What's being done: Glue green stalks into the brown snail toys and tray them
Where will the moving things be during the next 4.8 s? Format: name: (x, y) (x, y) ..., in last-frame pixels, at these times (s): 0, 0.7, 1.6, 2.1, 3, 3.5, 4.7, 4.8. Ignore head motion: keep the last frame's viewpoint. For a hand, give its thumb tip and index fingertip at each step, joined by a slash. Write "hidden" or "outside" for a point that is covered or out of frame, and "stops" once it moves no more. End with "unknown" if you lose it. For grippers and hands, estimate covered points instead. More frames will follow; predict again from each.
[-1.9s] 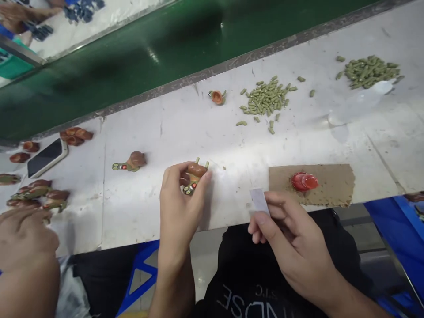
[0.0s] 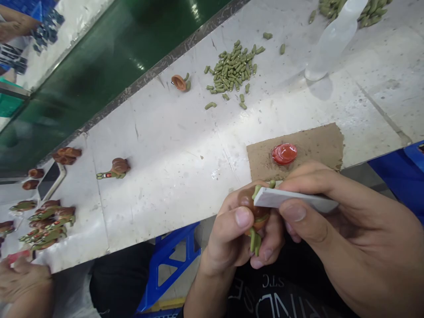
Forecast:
brown and green snail toy: (255, 210) (257, 205) (261, 200) stops
flat white strip tool: (293, 200) (311, 201) (326, 204) (337, 207) (289, 195) (290, 198) (335, 199) (330, 204)
left hand: (249, 202)/(282, 222) (293, 198)/(277, 207) (291, 190)/(277, 185) (288, 197)/(281, 188) (294, 189)/(275, 210) (286, 189)/(277, 208) (278, 202)/(281, 183) (281, 202)/(282, 184)
right hand: (271, 194)/(269, 208) (290, 194)/(279, 197) (295, 199)/(289, 191) (306, 198)/(300, 191) (305, 206)/(280, 189) (309, 211)/(285, 196) (315, 197)/(304, 179) (311, 200)/(296, 192)

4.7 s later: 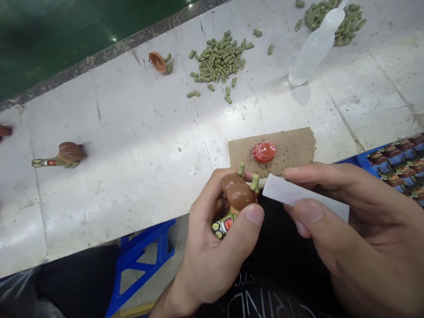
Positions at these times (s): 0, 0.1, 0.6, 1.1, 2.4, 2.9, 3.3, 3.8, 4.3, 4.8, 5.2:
brown and green snail toy: (237, 199) (238, 198) (242, 205) (216, 202) (254, 200) (248, 196) (250, 196) (252, 198) (246, 195) (254, 195) (257, 198)
flat white strip tool: (305, 197) (301, 201) (289, 204) (327, 207) (311, 200) (324, 202) (318, 203) (319, 205) (304, 206) (285, 186) (296, 192)
left hand: (254, 200)/(258, 180) (257, 200)/(260, 181) (288, 223)/(270, 192) (233, 214)/(246, 190) (263, 191)/(259, 221) (255, 183)/(264, 205) (268, 191)/(266, 205) (278, 189)/(265, 201) (269, 193)/(262, 190) (285, 196)/(264, 185) (290, 204)/(266, 186)
right hand: (289, 195)/(280, 177) (284, 198)/(272, 189) (270, 197)/(269, 200) (313, 202)/(307, 206) (284, 193)/(288, 191) (301, 185)/(294, 191) (292, 190)/(286, 193) (288, 195)/(279, 191) (283, 198)/(287, 198) (282, 187)/(289, 190) (283, 192)/(293, 190)

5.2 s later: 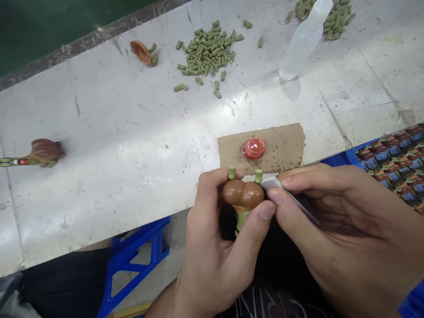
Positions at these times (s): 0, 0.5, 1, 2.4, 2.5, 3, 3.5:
brown and green snail toy: (242, 197) (249, 202) (251, 225) (234, 198) (237, 200) (243, 202) (238, 200)
flat white strip tool: (282, 190) (277, 188) (284, 214) (281, 219) (278, 216) (275, 215) (293, 205)
left hand: (275, 202)/(251, 184) (263, 215)/(250, 181) (273, 260)/(272, 214) (224, 187)/(244, 184) (219, 183)/(249, 185) (226, 189)/(257, 187) (224, 171)/(274, 194)
right hand: (270, 189)/(279, 188) (273, 194)/(282, 204) (271, 216)/(274, 214) (274, 197)/(272, 190) (268, 191)/(271, 180) (267, 191)/(270, 183) (287, 190)/(290, 171)

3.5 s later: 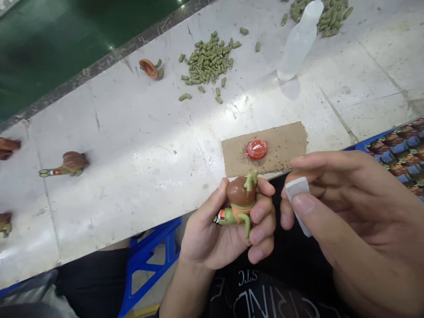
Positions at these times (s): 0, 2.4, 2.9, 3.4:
brown and green snail toy: (240, 199) hidden (350, 196) (378, 193)
flat white strip tool: (300, 203) outside stops
left hand: (226, 173)/(273, 192) outside unknown

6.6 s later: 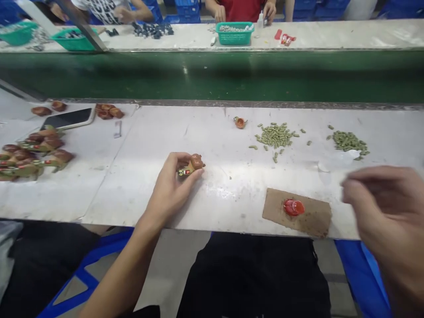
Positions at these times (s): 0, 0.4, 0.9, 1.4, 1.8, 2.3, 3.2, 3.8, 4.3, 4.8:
brown and green snail toy: (192, 165) (230, 199) (251, 202) (287, 219) (295, 222) (294, 222) (321, 225) (328, 226) (295, 207) (290, 207)
small green stalk: hidden hidden (275, 161) (294, 221) (308, 207) (307, 208) (311, 220) (309, 223) (285, 195) (282, 195)
small green stalk: hidden hidden hidden hidden hidden hidden hidden hidden (362, 154) (387, 159)
left hand: (200, 169)/(193, 162) (241, 200)/(234, 188) (260, 201)/(261, 198) (293, 219)/(296, 235) (287, 219)/(286, 214) (287, 222)/(286, 220) (308, 230)/(310, 227) (305, 238)/(309, 225) (279, 194)/(288, 206) (276, 194)/(283, 208)

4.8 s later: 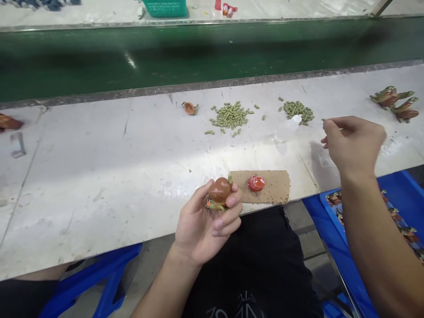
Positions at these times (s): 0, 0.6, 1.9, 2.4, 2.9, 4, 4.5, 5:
brown and green snail toy: (219, 193) (244, 201) (234, 204) (234, 202) (234, 201) (249, 207) (252, 211) (254, 217)
small green stalk: (231, 179) (253, 184) (241, 186) (241, 185) (241, 184) (254, 191) (256, 198) hidden
small green stalk: (324, 121) (270, 206) (265, 186) (269, 185) (271, 184) (272, 200) (270, 201) (265, 209)
left hand: (222, 180)/(235, 192) (272, 204)/(256, 195) (247, 202)/(240, 196) (247, 201)/(240, 196) (246, 201)/(240, 195) (265, 216)/(264, 203) (265, 221)/(262, 204) (266, 224)/(268, 209)
right hand: (320, 126)/(318, 129) (267, 209)/(267, 210) (275, 188)/(265, 190) (269, 187)/(271, 188) (273, 185)/(275, 188) (271, 199)/(273, 198) (268, 201)/(270, 199) (273, 209)/(267, 213)

